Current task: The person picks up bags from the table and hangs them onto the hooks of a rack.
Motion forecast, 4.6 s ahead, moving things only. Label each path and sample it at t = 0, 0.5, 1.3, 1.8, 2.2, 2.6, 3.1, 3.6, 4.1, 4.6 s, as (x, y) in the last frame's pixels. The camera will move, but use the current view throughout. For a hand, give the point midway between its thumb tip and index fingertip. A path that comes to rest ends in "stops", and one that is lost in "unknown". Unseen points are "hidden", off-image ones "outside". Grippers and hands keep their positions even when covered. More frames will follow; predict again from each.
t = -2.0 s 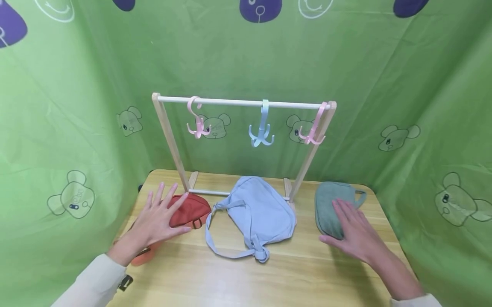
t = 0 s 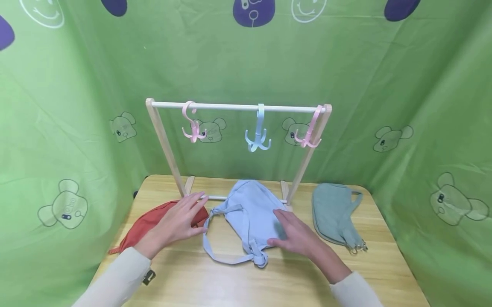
left hand: (220, 212) (226, 210) (235, 211) (238, 210) (239, 211) (242, 210) (240, 221) (233, 240) (229, 256) (225, 254)
right hand: (283, 223) (276, 226) (263, 230) (258, 232) (257, 232) (253, 233) (247, 242) (245, 254) (245, 263) (249, 265)

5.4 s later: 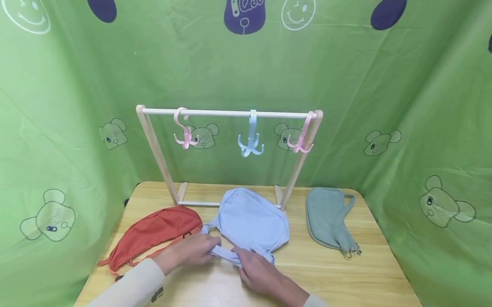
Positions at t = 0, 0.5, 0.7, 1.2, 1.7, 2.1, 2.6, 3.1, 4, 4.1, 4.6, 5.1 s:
light blue shoulder bag: (251, 222) (253, 222) (254, 221) (254, 218) (252, 217) (250, 216) (249, 215) (249, 212) (246, 217) (246, 217) (246, 214) (246, 210)
left hand: (229, 249) (235, 237) (236, 235) (238, 227) (236, 222) (236, 217) (235, 210) (237, 200) (238, 188) (238, 187) (240, 183) (240, 178)
right hand: (247, 256) (253, 245) (255, 244) (260, 238) (265, 231) (272, 222) (277, 213) (282, 203) (286, 191) (285, 190) (287, 186) (289, 180)

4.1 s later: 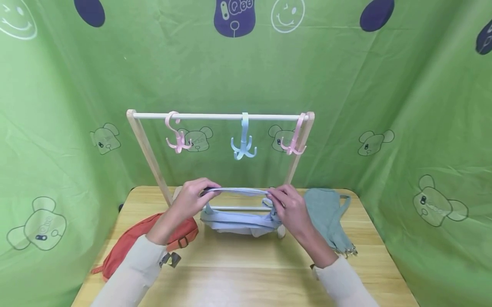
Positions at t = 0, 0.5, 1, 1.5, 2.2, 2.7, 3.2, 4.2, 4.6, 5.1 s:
light blue shoulder bag: (240, 220) (240, 217) (240, 213) (241, 208) (241, 201) (240, 196) (239, 193) (239, 190) (240, 192) (240, 199)
left hand: (232, 190) (234, 186) (234, 181) (234, 174) (233, 166) (232, 160) (231, 154) (231, 150) (230, 152) (230, 157)
right hand: (279, 192) (281, 188) (282, 182) (283, 175) (283, 165) (283, 157) (283, 152) (279, 143) (276, 145) (272, 156)

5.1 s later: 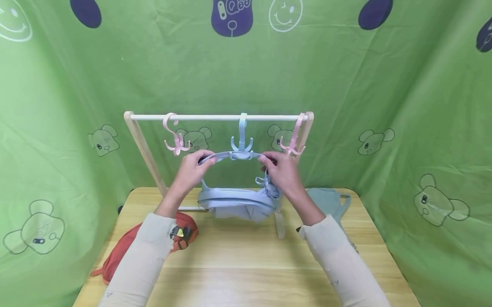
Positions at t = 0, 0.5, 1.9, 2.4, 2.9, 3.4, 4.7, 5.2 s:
left hand: (228, 158) (229, 166) (216, 184) (204, 194) (193, 207) (184, 221) (177, 252) (179, 258)
right hand: (271, 157) (269, 165) (276, 174) (275, 183) (263, 196) (249, 209) (218, 226) (210, 232)

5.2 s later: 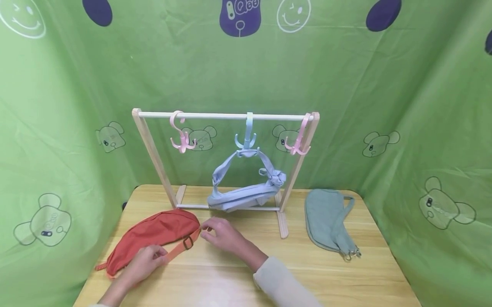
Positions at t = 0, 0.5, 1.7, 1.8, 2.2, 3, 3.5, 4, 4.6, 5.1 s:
red waist bag: (152, 235) (152, 235) (154, 232) (154, 230) (167, 235) (181, 235) (179, 230) (182, 223) (184, 213) (186, 206)
left hand: (182, 255) (182, 253) (186, 241) (184, 240) (182, 228) (181, 208) (182, 198) (183, 189) (183, 176) (183, 164)
right hand: (213, 230) (201, 239) (194, 236) (194, 234) (196, 224) (198, 207) (200, 196) (207, 184) (210, 170) (214, 159)

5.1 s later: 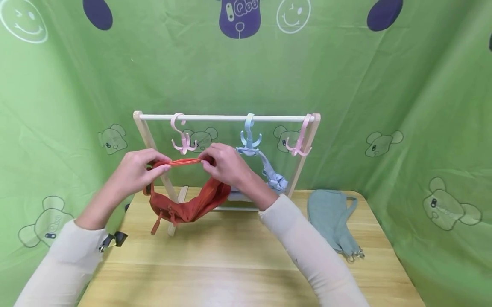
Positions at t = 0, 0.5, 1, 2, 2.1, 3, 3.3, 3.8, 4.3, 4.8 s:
red waist bag: (186, 208) (185, 199) (186, 189) (187, 185) (187, 185) (187, 194) (188, 195) (187, 199) stops
left hand: (183, 166) (178, 156) (179, 146) (181, 145) (182, 145) (183, 154) (183, 155) (184, 157) (186, 161) (184, 164)
right hand: (215, 160) (214, 148) (214, 137) (214, 133) (214, 134) (215, 145) (215, 148) (215, 152) (216, 157) (219, 160)

